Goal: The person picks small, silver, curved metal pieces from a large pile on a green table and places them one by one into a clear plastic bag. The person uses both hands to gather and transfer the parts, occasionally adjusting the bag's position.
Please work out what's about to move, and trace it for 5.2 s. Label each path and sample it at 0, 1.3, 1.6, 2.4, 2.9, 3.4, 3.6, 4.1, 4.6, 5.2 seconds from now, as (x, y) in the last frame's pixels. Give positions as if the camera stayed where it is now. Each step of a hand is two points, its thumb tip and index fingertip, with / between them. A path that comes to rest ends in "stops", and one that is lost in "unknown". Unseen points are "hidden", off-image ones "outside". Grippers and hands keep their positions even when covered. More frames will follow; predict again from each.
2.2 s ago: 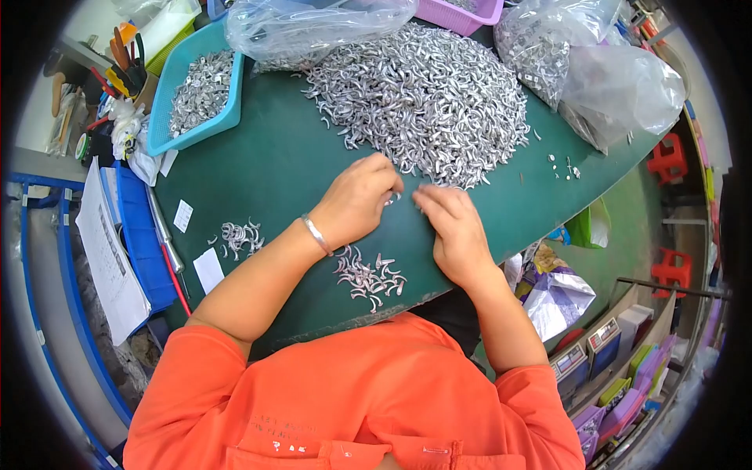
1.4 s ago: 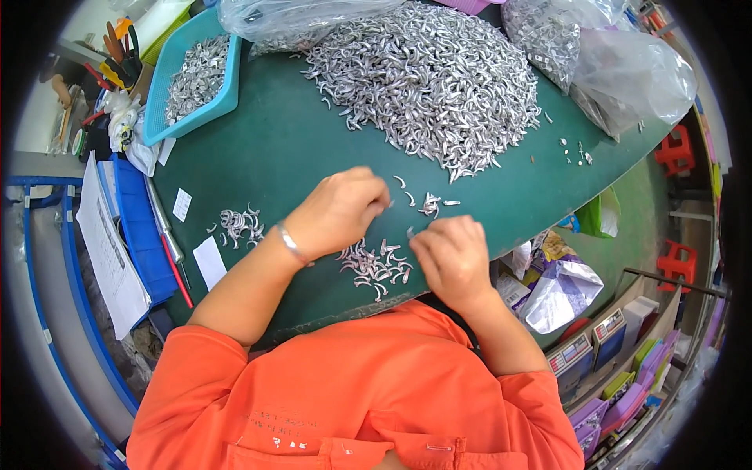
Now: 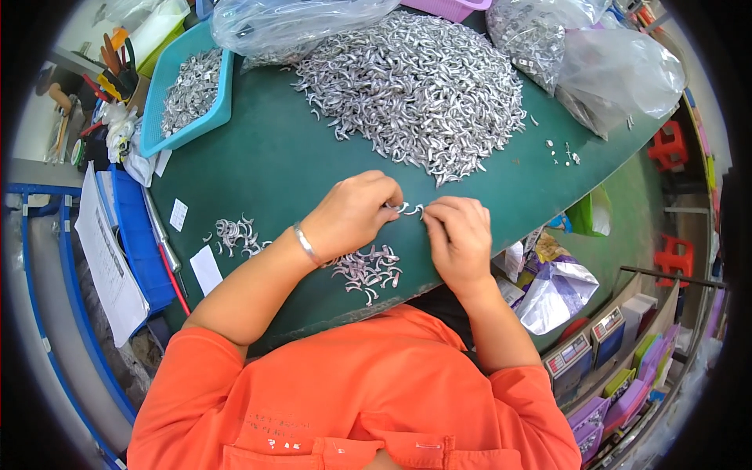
left hand: (395, 214)/(396, 202) (257, 113)/(255, 114) (182, 100)/(181, 89) (364, 213)/(371, 206) (364, 223)/(369, 216) (399, 226)/(406, 219) (371, 230)/(375, 230) (370, 210)/(372, 203) (352, 205)/(356, 193) (345, 195)/(353, 185)
right hand: (427, 217)/(429, 207) (458, 196)/(449, 169) (434, 216)/(419, 194) (391, 258)/(386, 244) (432, 195)/(430, 182) (457, 201)/(450, 181) (456, 201)/(447, 187) (427, 232)/(431, 224) (414, 209)/(409, 199) (426, 209)/(419, 198)

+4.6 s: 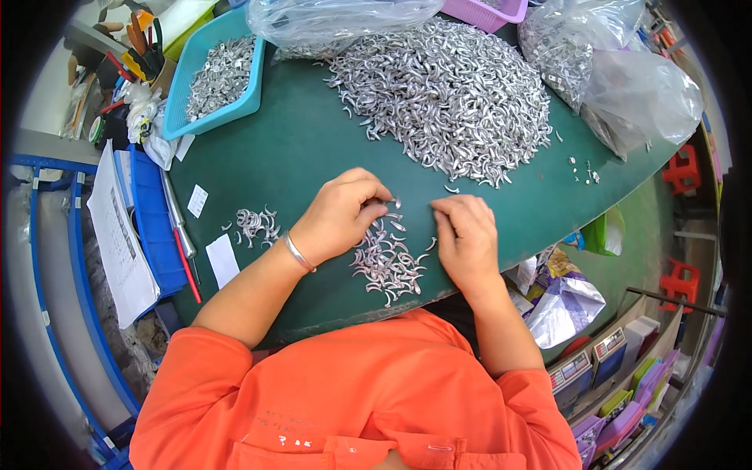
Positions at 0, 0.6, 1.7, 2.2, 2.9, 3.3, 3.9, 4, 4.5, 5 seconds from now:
handful of curved silver metal pieces: (387, 262) (387, 262) (374, 263) (351, 209) hidden hidden hidden hidden hidden hidden
left hand: (379, 205)/(383, 194) (373, 195)/(382, 186) (372, 272)/(373, 226) (318, 205)/(343, 197) outside (356, 7)/(361, 3) (382, 180)/(397, 149) (384, 180)/(399, 152) (361, 184)/(361, 146) (362, 256)/(375, 227)
right hand: (439, 215)/(436, 205) (451, 216)/(445, 205) (375, 301)/(386, 218) (341, 205)/(345, 202) (456, 159)/(443, 164) (414, 110)/(418, 74) (433, 187)/(429, 155) (415, 198)/(408, 169) (374, 192)/(363, 155) (420, 226)/(407, 191)

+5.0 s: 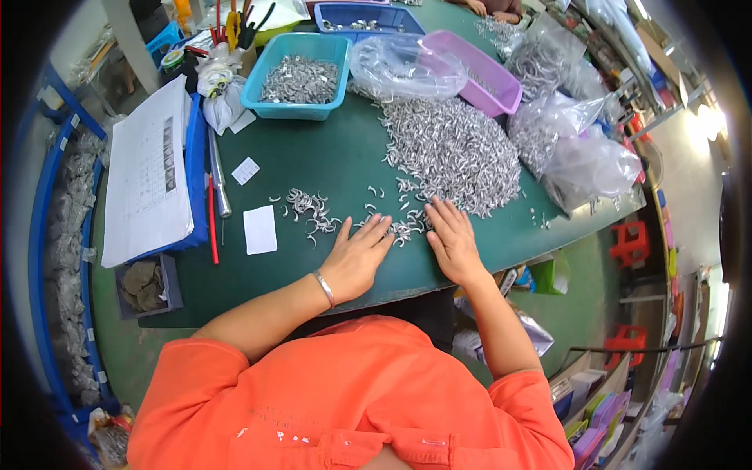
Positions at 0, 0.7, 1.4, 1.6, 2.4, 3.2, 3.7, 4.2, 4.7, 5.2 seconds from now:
clear plastic bag of metal pieces: (407, 68) hidden hidden hidden (392, 87) (574, 118) (469, 344) (435, 303) (437, 326) (432, 327)
left hand: (376, 257)/(391, 236) (369, 251)/(380, 227) (384, 271)/(391, 264) (387, 261)/(395, 255) (390, 77)/(369, 79) (522, 72)/(535, 76) (413, 361)/(433, 322) (396, 376)/(421, 353) (391, 341)/(389, 333) (373, 348)/(376, 339)
right hand: (424, 241)/(420, 214) (407, 267)/(419, 228) (445, 271)/(441, 254) (442, 265)/(435, 245) (415, 85)/(432, 86) (667, 119)/(656, 128) (565, 337)/(535, 336) (415, 360)/(391, 327) (450, 370)/(463, 355) (416, 310)/(423, 281)

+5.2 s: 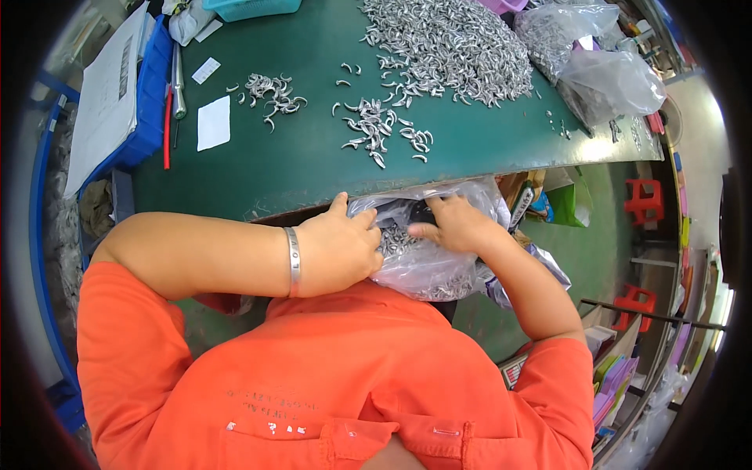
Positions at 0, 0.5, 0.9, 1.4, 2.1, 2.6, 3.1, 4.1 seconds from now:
clear plastic bag of metal pieces: (430, 244) (411, 241) (409, 237) (404, 234) (403, 234) (407, 231) (409, 229) (399, 234)
left hand: (352, 267)/(357, 256) (353, 251)/(352, 237) (346, 259)/(343, 248) stops
right hand: (410, 224)/(418, 192) (430, 236)/(432, 230) (434, 179)/(429, 164) (432, 196)/(424, 180) (423, 195)/(411, 181) (412, 169)/(392, 154) (433, 150)/(424, 138) (397, 184)/(384, 163)

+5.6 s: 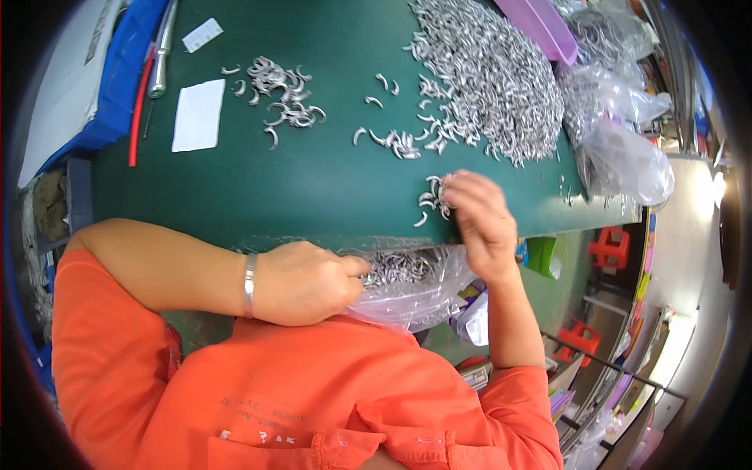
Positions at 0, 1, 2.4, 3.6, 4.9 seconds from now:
clear plastic bag of metal pieces: (407, 284) (400, 286) (409, 295) (414, 306) (407, 287)
left hand: (341, 302)/(332, 292) (335, 295)/(338, 287) (347, 281)/(353, 274) (355, 279)/(365, 273) (337, 296)/(343, 288)
right hand: (455, 211)/(439, 197) (439, 252)/(443, 242) (400, 199)/(417, 152) (416, 173)/(416, 156) (455, 223)/(456, 215)

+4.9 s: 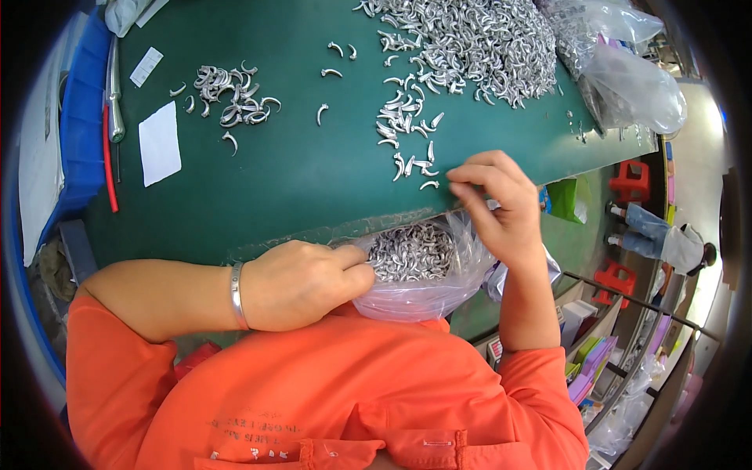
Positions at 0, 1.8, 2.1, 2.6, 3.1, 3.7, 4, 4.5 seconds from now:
right hand: (456, 184)/(454, 175) (408, 159)/(383, 137) (457, 177)/(444, 168) (425, 219)/(420, 209) (434, 194)/(425, 176) (433, 180)/(431, 166) (430, 236)/(405, 226) (448, 217)/(437, 203)

